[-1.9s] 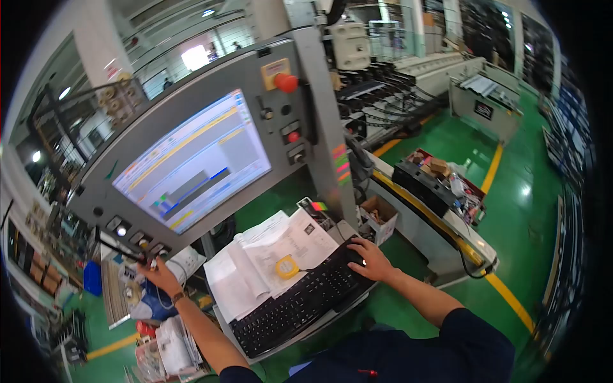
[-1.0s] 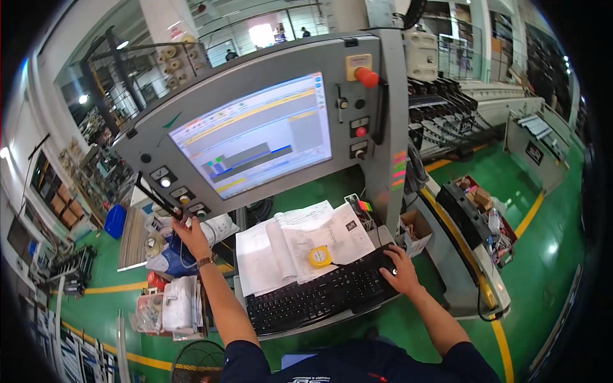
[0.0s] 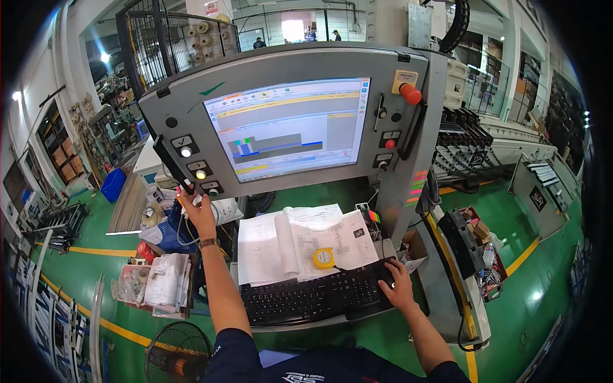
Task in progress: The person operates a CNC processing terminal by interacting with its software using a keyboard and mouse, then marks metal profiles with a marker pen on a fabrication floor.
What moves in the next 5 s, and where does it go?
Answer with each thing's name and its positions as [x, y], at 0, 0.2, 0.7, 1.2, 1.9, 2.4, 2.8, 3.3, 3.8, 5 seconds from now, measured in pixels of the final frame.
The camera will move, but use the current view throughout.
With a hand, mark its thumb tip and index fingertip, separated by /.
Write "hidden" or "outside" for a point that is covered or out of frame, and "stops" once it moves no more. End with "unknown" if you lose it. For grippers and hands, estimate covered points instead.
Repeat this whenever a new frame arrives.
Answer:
left hand: [205, 196]/[189, 185] [205, 196]/[189, 185] [204, 198]/[184, 188] [355, 288]/[347, 274] unknown
right hand: [381, 282]/[388, 264] [381, 283]/[388, 264] [383, 280]/[392, 263] [417, 326]/[426, 313] outside outside [509, 380]/[508, 381] [554, 293]/[552, 295] [539, 256]/[538, 259] [497, 156]/[495, 160]

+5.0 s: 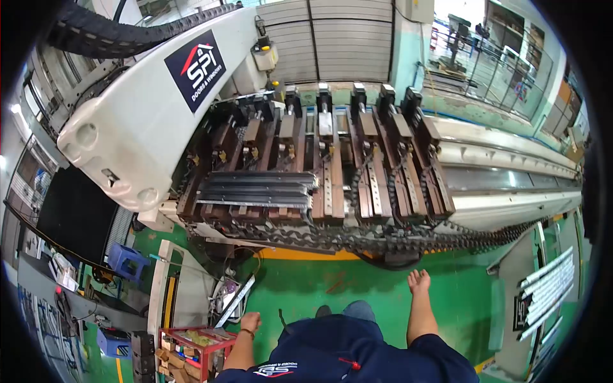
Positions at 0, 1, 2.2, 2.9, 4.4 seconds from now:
dark metal profile with white film and blue markings: hidden hidden [247, 98] [266, 81] [355, 107]
left hand: [259, 314]/[259, 315] [283, 264]/[283, 270] [255, 265]/[258, 270] [231, 190]/[228, 190] [335, 105]/[337, 104]
right hand: [425, 270]/[420, 270] [434, 235]/[427, 234] [262, 95]/[266, 89] [295, 73]/[300, 72] [404, 108]/[412, 117]

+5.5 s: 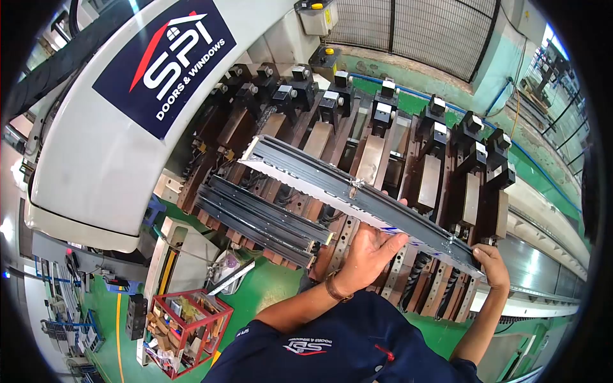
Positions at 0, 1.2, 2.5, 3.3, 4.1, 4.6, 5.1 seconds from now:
dark metal profile with white film and blue markings: [362, 199] [409, 244] [230, 290] [214, 286] [226, 274] stops
dark metal profile with white film: [268, 209] [268, 209] [268, 209] [268, 209] [268, 209] [268, 209] [247, 197]
left hand: [402, 236]/[387, 194] [384, 226]/[387, 205] [181, 302]/[199, 282] outside [287, 369]/[297, 373] [182, 334]/[184, 332] [143, 272]/[138, 264]
right hand: [474, 251]/[470, 258] [488, 265]/[485, 279] [269, 327]/[269, 306] [224, 286]/[217, 279] [249, 295]/[251, 291] [221, 279]/[221, 273] [266, 204]/[273, 201]

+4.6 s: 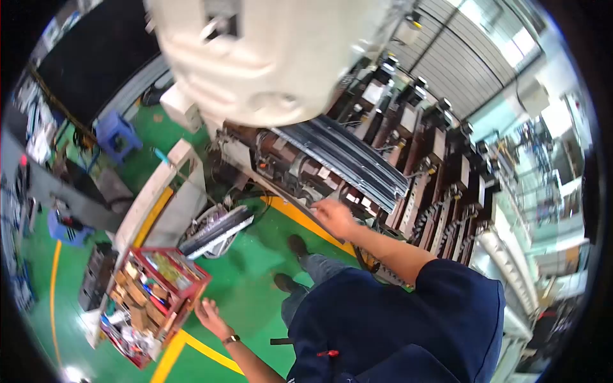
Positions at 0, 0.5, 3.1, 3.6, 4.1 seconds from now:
dark metal profile with white film: [364, 153] [345, 135] hidden [382, 55] [382, 55]
left hand: [206, 304]/[201, 301] [301, 163]/[293, 147] unknown
right hand: [319, 214]/[316, 207] [367, 148]/[369, 147] unknown

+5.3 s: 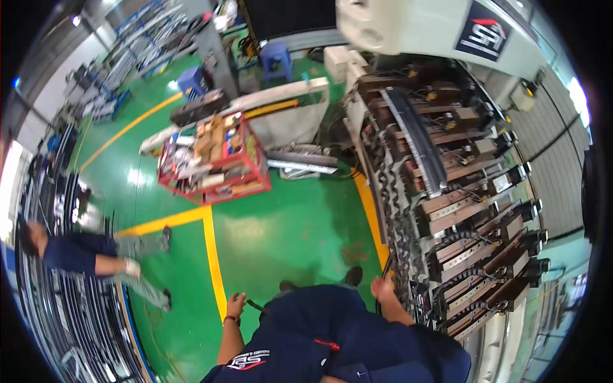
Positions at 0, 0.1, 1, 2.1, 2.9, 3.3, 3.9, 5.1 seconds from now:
left hand: [244, 294]/[239, 293] [236, 305]/[234, 305] [181, 312]/[184, 313] [101, 211]/[103, 213] [116, 146]/[116, 148] [143, 88]/[145, 88] [174, 32]/[176, 30] unknown
right hand: [388, 272]/[376, 278] [376, 257]/[364, 264] [195, 214]/[197, 216] [147, 175]/[148, 176] [148, 133]/[148, 135] [164, 115]/[163, 115] [177, 57]/[181, 56] unknown

